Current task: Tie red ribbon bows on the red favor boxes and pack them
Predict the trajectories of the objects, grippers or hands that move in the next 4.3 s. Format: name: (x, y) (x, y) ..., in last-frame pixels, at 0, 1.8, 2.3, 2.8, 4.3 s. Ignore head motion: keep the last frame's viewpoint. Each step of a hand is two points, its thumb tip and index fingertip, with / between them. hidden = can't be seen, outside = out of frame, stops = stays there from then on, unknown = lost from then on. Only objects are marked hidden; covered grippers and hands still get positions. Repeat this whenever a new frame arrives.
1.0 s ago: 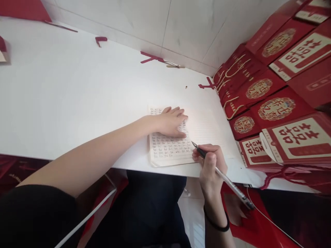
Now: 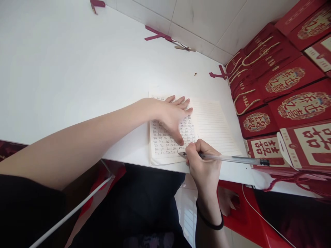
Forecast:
clear pen with black grip: (224, 158) hidden hidden (217, 164) hidden
red favor box with cartoon couple: hidden outside outside outside (142, 124)
left hand: (182, 133)/(193, 110) outside outside outside unknown

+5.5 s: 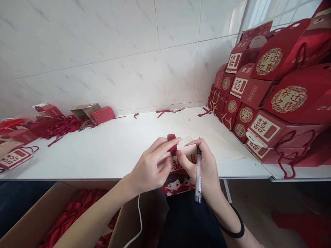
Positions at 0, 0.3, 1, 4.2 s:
clear pen with black grip: (199, 175) (201, 175) (216, 180) outside
red favor box with cartoon couple: (177, 172) (178, 172) (180, 179) hidden
left hand: (169, 157)/(184, 139) (169, 158)/(182, 138) (170, 156)/(175, 138) unknown
right hand: (178, 151)/(187, 151) (179, 151)/(186, 150) (179, 151)/(190, 157) outside/(113, 246)

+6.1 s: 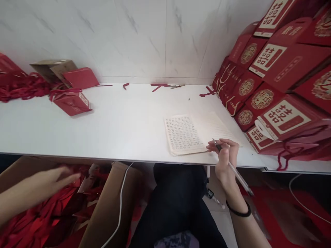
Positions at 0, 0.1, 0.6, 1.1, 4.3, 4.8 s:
clear pen with black grip: (232, 167) (232, 156) (219, 139) (216, 140) (212, 146) (208, 143)
red favor box with double-happiness label: (73, 103) (73, 103) (73, 103) hidden (106, 130) (151, 138)
red satin ribbon: (65, 92) (65, 92) hidden hidden (100, 124) (149, 128)
right hand: (221, 146)/(217, 142) (221, 137)/(214, 139) (197, 133)/(203, 141) (196, 139)/(204, 147) (203, 137)/(199, 139) (198, 132)/(202, 130)

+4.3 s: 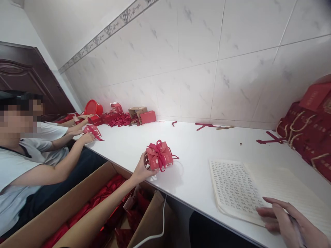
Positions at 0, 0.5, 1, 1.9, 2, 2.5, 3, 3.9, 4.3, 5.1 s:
clear pen with black grip: (292, 222) (287, 217) (287, 218) (305, 210) (293, 197) outside stops
red favor box with double-happiness label: (159, 156) (198, 177) (216, 194) (218, 194) (218, 195) (218, 194) (216, 193) (216, 197) (225, 207) (216, 194)
red satin ribbon: (159, 151) (197, 165) (215, 176) (220, 179) (221, 180) (220, 178) (223, 177) (225, 177) (228, 182) (213, 176)
left hand: (158, 170)/(151, 151) (202, 197)/(185, 166) (200, 171)/(200, 165) (213, 176)/(215, 179) (213, 176)/(215, 180) (212, 177)/(214, 180) (210, 175)/(213, 177) (176, 150)/(174, 152) (175, 116)/(173, 122) (206, 151)/(202, 155)
right hand: (273, 202)/(265, 201) (261, 189)/(269, 189) (239, 180)/(240, 186) (270, 181)/(268, 178) (270, 179)/(278, 175) (226, 168)/(237, 187) (264, 166)/(267, 180) outside outside/(323, 148) (230, 178)/(228, 183)

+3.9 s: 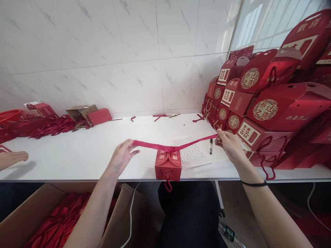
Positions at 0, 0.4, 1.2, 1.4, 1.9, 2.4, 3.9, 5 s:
red satin ribbon: (171, 149) (170, 149) (165, 152) (165, 149) (169, 151) (169, 149) (169, 150) (166, 147)
left hand: (133, 141)/(133, 143) (124, 109)/(124, 115) (155, 134)/(154, 137) (167, 152)/(166, 154) (166, 156)/(167, 159) (164, 151)/(166, 153) (165, 151)/(164, 153) (154, 140)/(158, 142)
right hand: (218, 129)/(219, 139) (203, 102)/(207, 116) (175, 149)/(174, 152) (173, 149)/(171, 153) (173, 155)/(170, 157) (172, 151)/(169, 152) (173, 152)/(171, 153) (171, 156)/(175, 157)

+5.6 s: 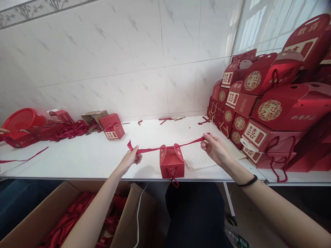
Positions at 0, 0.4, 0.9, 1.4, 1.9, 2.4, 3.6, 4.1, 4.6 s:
red satin ribbon: (170, 147) (171, 147) (171, 147) (169, 131) (166, 118) (164, 120) (168, 126) (168, 125) (171, 146)
left hand: (141, 144)/(138, 156) (136, 146)/(133, 156) (127, 140)/(125, 144) (151, 112)/(150, 117) (166, 107)/(164, 118) (164, 108)/(161, 121) (169, 122)/(175, 124) (156, 123)/(162, 123) (138, 146)/(141, 147)
right hand: (203, 133)/(206, 138) (208, 136)/(209, 140) (206, 135)/(206, 143) (174, 113)/(174, 116) (164, 110)/(168, 116) (158, 115)/(167, 116) (172, 125)/(168, 125) (175, 115)/(178, 113) (204, 134)/(208, 132)

